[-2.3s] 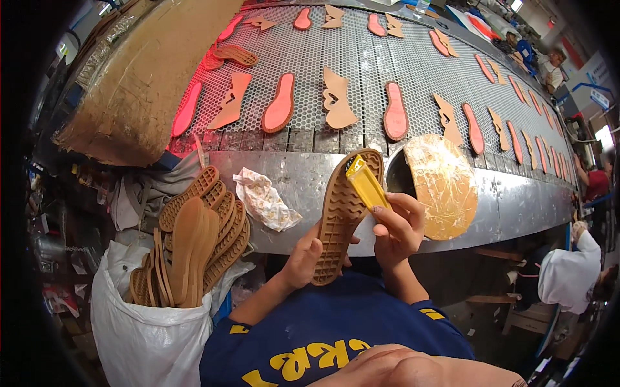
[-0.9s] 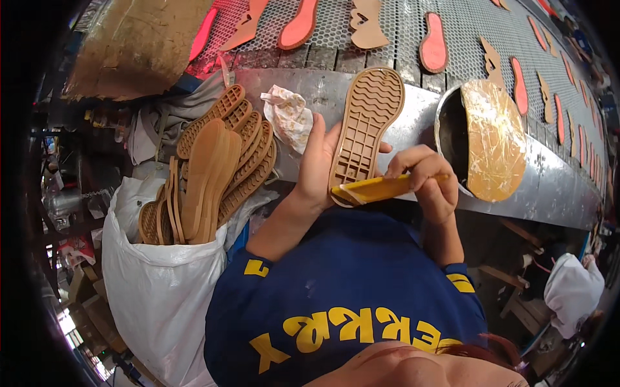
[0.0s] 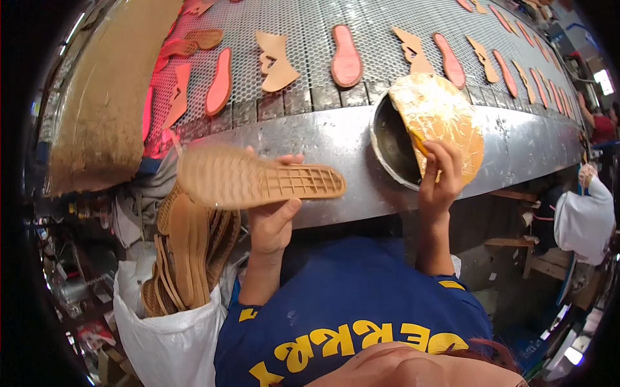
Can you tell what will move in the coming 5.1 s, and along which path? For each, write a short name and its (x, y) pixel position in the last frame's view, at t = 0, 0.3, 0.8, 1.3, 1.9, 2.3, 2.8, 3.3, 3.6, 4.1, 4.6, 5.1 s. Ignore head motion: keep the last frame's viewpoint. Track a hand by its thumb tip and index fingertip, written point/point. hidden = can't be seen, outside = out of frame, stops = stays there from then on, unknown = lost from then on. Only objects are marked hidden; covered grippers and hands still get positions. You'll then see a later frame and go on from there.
yellow glue brush: (422, 148) (412, 143) (409, 145) (374, 148) (318, 200) (296, 227) (305, 238) (314, 186) (289, 204) (289, 214) (290, 210) (382, 197)
tan rubber shoe sole: (260, 181) (268, 188) (277, 187) (299, 198) (300, 187) (305, 187) (316, 199) (276, 211) (281, 216) (279, 218) (287, 213) (294, 149)
left hand: (297, 198)/(262, 149) (297, 211)/(237, 156) (317, 237)/(239, 177) (334, 249)/(252, 194) (323, 221)/(261, 167) (275, 190)/(280, 157) (332, 235)/(293, 157) (226, 192)/(278, 149) (234, 153)/(292, 137) (245, 149)/(296, 148) (248, 148)/(292, 140) (234, 117)/(271, 96)
right hand: (430, 151)/(427, 144) (407, 153)/(403, 143) (437, 151)/(425, 144) (404, 175)/(394, 156) (332, 256)/(338, 215) (326, 289)/(324, 247) (351, 289)/(343, 249) (350, 200)/(352, 193) (323, 216)/(311, 210) (321, 217)/(306, 217) (318, 215)/(305, 212) (417, 210)/(420, 203)

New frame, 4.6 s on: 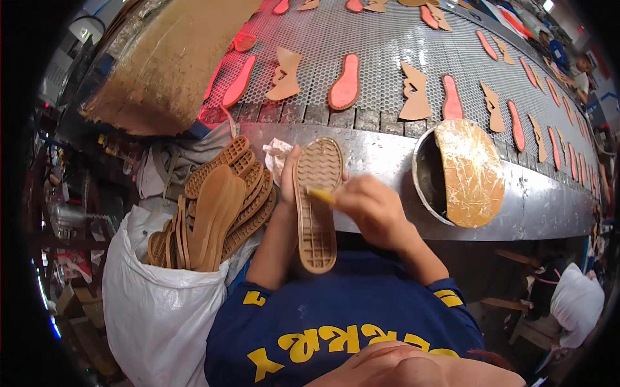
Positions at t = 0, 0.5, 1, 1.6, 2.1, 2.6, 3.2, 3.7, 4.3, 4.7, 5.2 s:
yellow glue brush: (325, 196) (402, 203) (455, 189) (472, 182) (472, 184) (457, 187) (459, 187) (453, 189) (459, 189) (462, 187) (476, 183)
tan rubber shoe sole: (317, 203) (334, 154) (342, 21) stops
tan rubber shoe sole: (212, 217) (212, 217) (212, 217) (217, 192) (225, 183) (318, 209) (334, 153) (377, 167) (389, 181) (399, 188) (408, 188)
left hand: (294, 142)/(334, 146) (288, 113)/(323, 106) (310, 138)/(289, 105) (234, 181)/(202, 175) (251, 187)/(185, 173) (273, 244)/(239, 169) (342, 179)/(344, 174) (351, 199)/(364, 179) (354, 206)/(372, 188) (359, 210)/(381, 196) (355, 196)/(389, 194)
right hand: (346, 208)/(337, 200) (427, 219)/(431, 213) (463, 208)/(470, 204) (481, 203)/(484, 198) (480, 199)/(483, 192) (468, 195)/(471, 190) (458, 189)/(460, 183) (460, 193)/(460, 187) (465, 191)/(464, 187) (469, 189)/(466, 186) (491, 194)/(485, 186)

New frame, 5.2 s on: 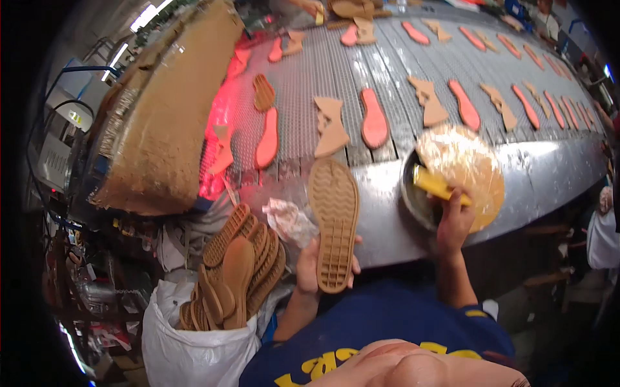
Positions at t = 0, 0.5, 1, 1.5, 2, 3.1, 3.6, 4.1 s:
yellow glue brush: (438, 187) (397, 198) (383, 200) (368, 242) (354, 270) (433, 190) (418, 195) (388, 212)
tan rubber shoe sole: (335, 223) (356, 229) (359, 233) (347, 223) (333, 216) (310, 206) (309, 236) (316, 242)
left hand: (310, 238)/(346, 228) (325, 242)/(366, 234) (322, 251)/(370, 245) (303, 234)/(355, 225) (289, 217)/(342, 207) (304, 223)/(324, 201) (334, 254)/(280, 204) (350, 270)/(296, 217)
right hand: (457, 192)/(450, 186) (409, 231)/(413, 204) (391, 229)/(396, 206) (383, 265)/(383, 244) (372, 292)/(369, 272) (447, 195)/(441, 190) (432, 198)/(427, 193) (407, 229)/(409, 217)

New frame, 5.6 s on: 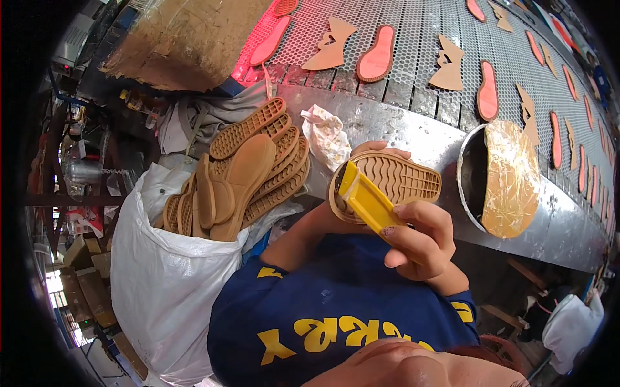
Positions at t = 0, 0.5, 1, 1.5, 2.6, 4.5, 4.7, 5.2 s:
yellow glue brush: (373, 205) (387, 210) (375, 210) (410, 199) (396, 149) (493, 181) (503, 190) (487, 186)
tan rubber shoe sole: (386, 186) (382, 185) (381, 191) (361, 178) (353, 183) outside outside outside
tan rubber shoe sole: (244, 184) (244, 184) (244, 184) (244, 184) (244, 184) (244, 184) (244, 184) (249, 158)
left hand: (381, 221)/(382, 142) (386, 224)/(385, 146) (386, 226)/(389, 157) (370, 216)/(374, 139) (314, 133)/(383, 139) (301, 10)/(336, 5) (312, 158)/(278, 118) (263, 176)/(230, 142)
right hand: (375, 263)/(388, 227) (399, 260)/(409, 227) (382, 262)/(397, 237) (414, 235)/(435, 225) (402, 184)/(409, 168) (499, 211)/(510, 205) (509, 216)/(517, 209) (493, 200)/(497, 193)

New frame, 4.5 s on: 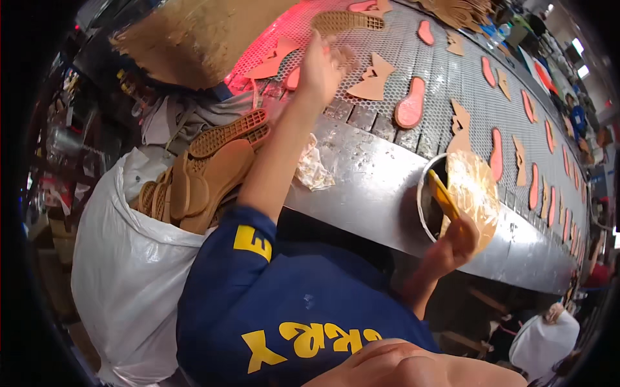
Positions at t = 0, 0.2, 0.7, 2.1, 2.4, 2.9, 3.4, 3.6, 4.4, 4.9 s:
yellow glue brush: (445, 197) (456, 208) (441, 205) (436, 201) (422, 200) (433, 202) (415, 170) (414, 168) (353, 214) (351, 225)
tan rubber shoe sole: (347, 21) (317, 17) stops
tan rubber shoe sole: (219, 180) (219, 180) (226, 158) (340, 166) (334, 163) (347, 152) (383, 185) (382, 188) (362, 164) (357, 167)
tan rubber shoe sole: hidden hidden hidden hidden (339, 181) (326, 174) stops
left hand: (294, 34)/(324, 34) (280, 167)/(255, 127) (233, 180)/(208, 143) (317, 197)/(326, 155) (314, 183)/(319, 147) (316, 157)/(351, 158) (336, 181)/(376, 184) (335, 186)/(374, 189) (317, 146)/(365, 157) (320, 143)/(365, 152)
right hand: (451, 225)/(461, 218) (463, 232)/(470, 225) (447, 218)/(450, 211) (439, 210)/(439, 206) (427, 208)/(428, 202) (447, 210)/(448, 204) (409, 200)/(426, 184) (405, 194)/(422, 180) (353, 243)/(364, 227) (369, 247)/(372, 236)

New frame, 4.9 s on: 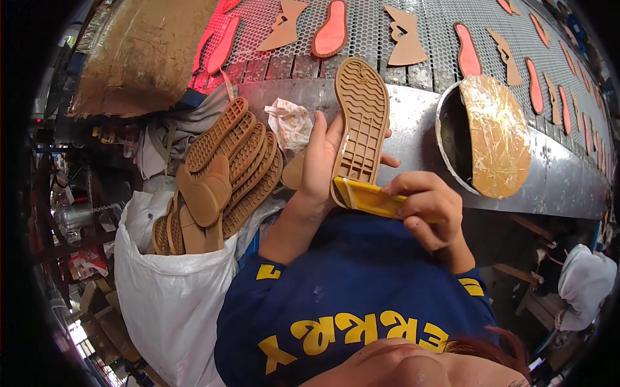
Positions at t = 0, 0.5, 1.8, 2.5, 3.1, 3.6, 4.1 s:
yellow glue brush: (374, 199) (407, 172) (430, 150) (358, 178) (336, 198) (333, 210) (373, 180)
tan rubber shoe sole: (360, 132) (370, 144) (327, 169) (340, 171) (350, 168) (361, 174) (316, 149)
left hand: (314, 111)/(369, 104) (322, 115)/(381, 115) (364, 189)/(366, 132) (304, 132)/(344, 112) (385, 189)/(353, 116) (351, 135)/(370, 123) (335, 162)/(347, 110)
right hand: (400, 220)/(401, 207) (446, 162)/(443, 164) (442, 192)/(447, 167) (362, 235)/(375, 201) (357, 269)/(359, 226) (355, 273)/(361, 235) (385, 231)/(410, 212)

